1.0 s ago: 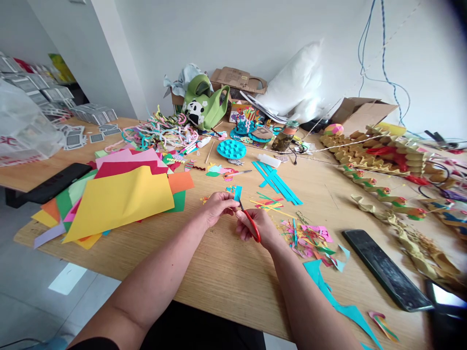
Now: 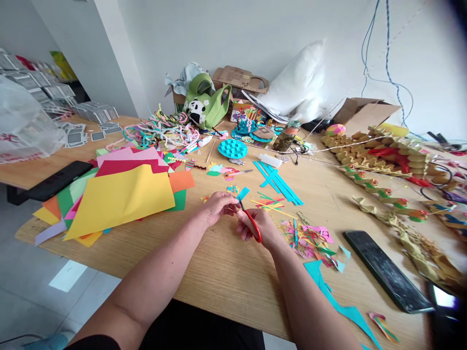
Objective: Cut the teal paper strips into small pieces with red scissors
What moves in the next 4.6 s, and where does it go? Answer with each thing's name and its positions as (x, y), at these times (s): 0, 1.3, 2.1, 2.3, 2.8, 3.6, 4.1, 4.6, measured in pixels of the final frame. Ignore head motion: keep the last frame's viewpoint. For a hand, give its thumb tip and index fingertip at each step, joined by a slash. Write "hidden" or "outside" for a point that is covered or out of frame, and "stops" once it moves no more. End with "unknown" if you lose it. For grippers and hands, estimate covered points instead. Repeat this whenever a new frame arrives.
small teal paper piece: (243, 193) (245, 197) (246, 200) (245, 201) (248, 199) (247, 204) stops

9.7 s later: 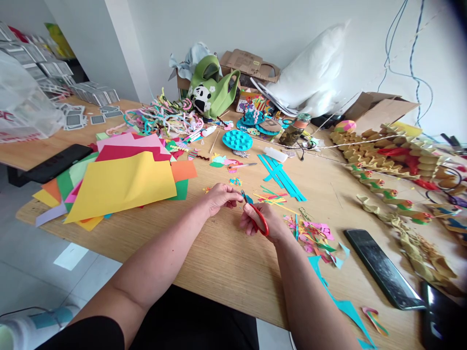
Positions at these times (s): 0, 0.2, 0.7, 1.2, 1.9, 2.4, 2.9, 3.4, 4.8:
left hand: (244, 199)/(242, 200) (244, 199)/(242, 199) (244, 199)/(242, 199) (243, 200)/(241, 199) (243, 199)/(241, 199) (244, 198)/(243, 199) (243, 197)/(241, 198) (243, 198)/(242, 198) (234, 188)/(233, 189)

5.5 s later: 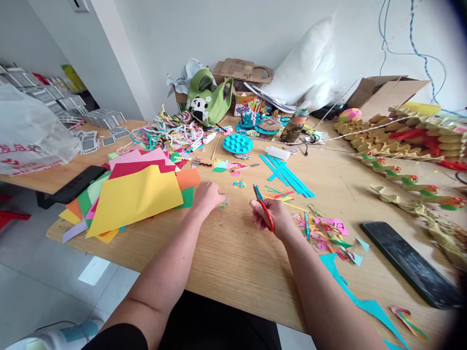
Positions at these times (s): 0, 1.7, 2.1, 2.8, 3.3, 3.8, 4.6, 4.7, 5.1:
red scissors: (265, 210) hidden (273, 205) (267, 207) (266, 207) (254, 212) stops
small teal paper piece: (258, 193) (245, 188) (255, 199) (248, 191) (242, 191) (234, 184) (241, 193) stops
left hand: (220, 196)/(218, 202) (243, 188)/(240, 189) (254, 204)/(251, 204) (250, 199)/(248, 201) (248, 197)/(245, 198) (242, 189)/(238, 186) (248, 194)/(244, 192) stops

